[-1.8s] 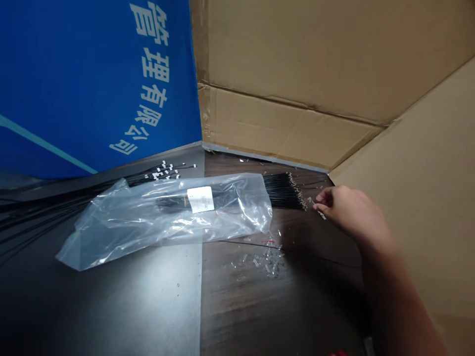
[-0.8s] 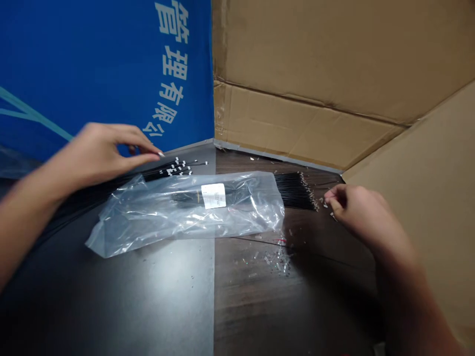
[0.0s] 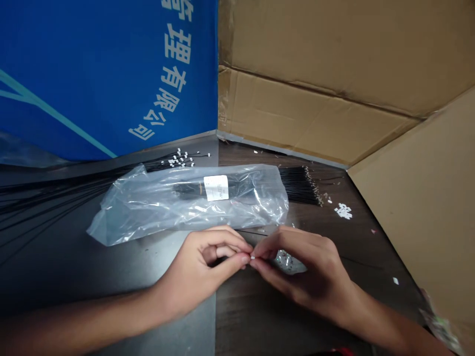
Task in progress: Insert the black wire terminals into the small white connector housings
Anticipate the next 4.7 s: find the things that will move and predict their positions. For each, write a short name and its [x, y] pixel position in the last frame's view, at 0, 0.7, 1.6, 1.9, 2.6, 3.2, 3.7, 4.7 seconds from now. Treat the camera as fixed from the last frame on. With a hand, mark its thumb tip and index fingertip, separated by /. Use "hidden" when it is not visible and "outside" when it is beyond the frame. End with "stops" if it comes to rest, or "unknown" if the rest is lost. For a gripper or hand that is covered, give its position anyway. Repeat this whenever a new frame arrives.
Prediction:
small white connector housing: [252, 257] [244, 259] [245, 257] [244, 250] [244, 250] [239, 251] [237, 239] hidden
thin black wire with metal terminals: [305, 247] [307, 247] hidden hidden hidden [320, 244] [314, 248] [314, 249]
left hand: [254, 261]/[256, 262] [249, 262]/[240, 264] [251, 260]/[243, 261] [249, 254]/[249, 253] [250, 256]/[255, 251] [245, 260]/[248, 252] [241, 245]/[238, 242] [241, 251]/[247, 251]
right hand: [257, 262]/[259, 265] [369, 263]/[353, 260] unknown

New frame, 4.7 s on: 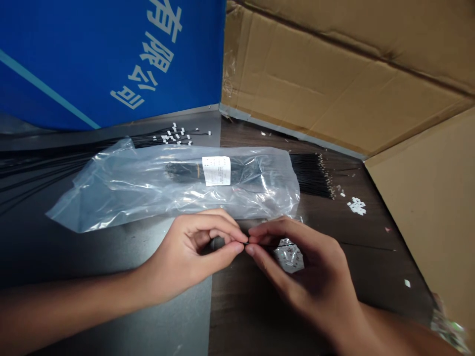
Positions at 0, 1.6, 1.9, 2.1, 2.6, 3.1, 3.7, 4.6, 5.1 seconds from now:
thin black wire with metal terminals: [323, 245] [365, 237] [312, 244] [294, 251] [311, 266] [323, 262] [324, 268] [324, 273] [323, 275]
left hand: [242, 245]/[250, 247] [236, 248]/[238, 258] [246, 254]/[245, 255] [244, 243]/[248, 231] [242, 248]/[247, 251] [242, 244]/[247, 245] [244, 245]/[250, 242] [248, 248]/[251, 236] [248, 248]/[252, 241]

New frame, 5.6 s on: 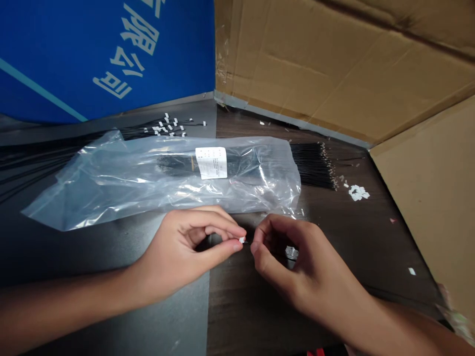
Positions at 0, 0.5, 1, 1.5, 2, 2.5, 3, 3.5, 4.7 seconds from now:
small white connector housing: [242, 239] [241, 245] [241, 250] [239, 250] [239, 244] [239, 238] [234, 226] [233, 227] [241, 252]
thin black wire with metal terminals: [327, 273] [325, 276] [324, 278] [319, 278] [325, 277] [323, 274] [317, 270] [315, 272] [318, 278]
left hand: [241, 242]/[250, 241] [237, 244]/[249, 247] [237, 249]/[252, 252] [237, 250]/[250, 251] [234, 243]/[248, 247] [237, 237]/[246, 244] [230, 228]/[237, 227] [229, 228]/[236, 228] [235, 252]/[246, 254]
right hand: [252, 251]/[255, 259] [247, 256]/[252, 265] [241, 250]/[249, 265] [233, 260]/[250, 264] [241, 255]/[248, 259] [247, 247]/[247, 256] [253, 243]/[249, 240] [253, 240]/[250, 248] [244, 257]/[251, 263]

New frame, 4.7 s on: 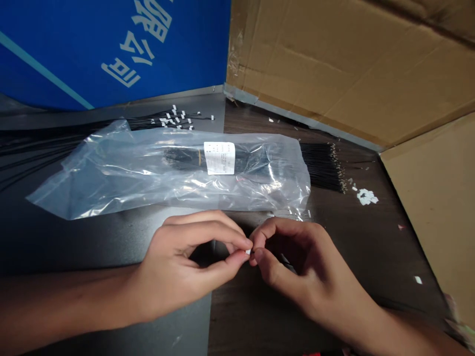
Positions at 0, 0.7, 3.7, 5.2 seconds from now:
left hand: [241, 250]/[254, 253] [243, 248]/[256, 253] [162, 96]/[159, 101] [256, 269]/[260, 239]
right hand: [252, 256]/[258, 262] [248, 259]/[258, 264] [349, 155]/[352, 154] [309, 269]/[294, 261]

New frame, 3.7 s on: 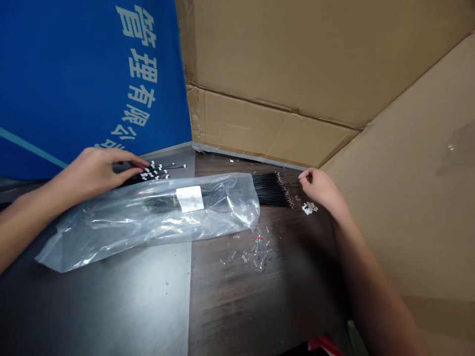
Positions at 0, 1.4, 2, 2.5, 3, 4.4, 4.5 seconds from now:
thin black wire with metal terminals: hidden hidden [242, 271] [259, 253] [270, 256] [266, 252] [265, 252]
left hand: [146, 163]/[144, 163] [218, 280]/[221, 257] [211, 263]/[211, 259] [214, 260]/[216, 252] [214, 252]/[216, 250] [218, 274]/[214, 257] [217, 275]/[213, 258]
right hand: [293, 180]/[297, 179] [240, 266]/[228, 262] [221, 257]/[210, 256] [240, 239]/[219, 226] [226, 249]/[219, 253] [230, 254]/[215, 255] [229, 260]/[215, 258]

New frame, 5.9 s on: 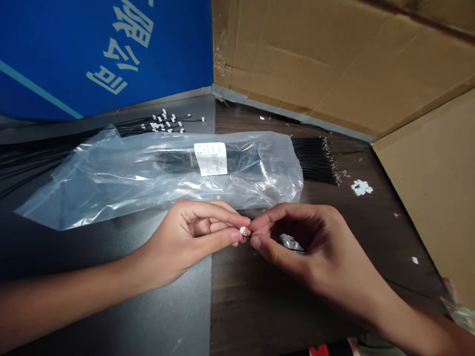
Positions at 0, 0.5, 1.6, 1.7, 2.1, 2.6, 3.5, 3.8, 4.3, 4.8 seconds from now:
small white connector housing: [243, 230] [243, 231] [246, 235] [246, 235] [245, 233] [245, 233] [245, 242] [247, 247] [244, 245] [244, 237]
thin black wire with metal terminals: [330, 261] [331, 264] [325, 274] [326, 274] [327, 273] [328, 275] [325, 275] [324, 277] [321, 276] [318, 270]
left hand: [244, 237]/[252, 227] [245, 237]/[253, 227] [246, 240]/[260, 232] [245, 240]/[258, 232] [244, 239]/[256, 230] [244, 240]/[255, 232] [240, 241]/[259, 244] [237, 245]/[256, 250] [240, 244]/[253, 250] [238, 239]/[255, 231]
right hand: [252, 242]/[249, 241] [252, 239]/[249, 244] [252, 250]/[257, 256] [252, 250]/[256, 255] [253, 246]/[255, 255] [254, 249]/[256, 256] [253, 254]/[259, 261] [256, 260]/[260, 264] [253, 255]/[256, 260] [247, 250]/[252, 254]

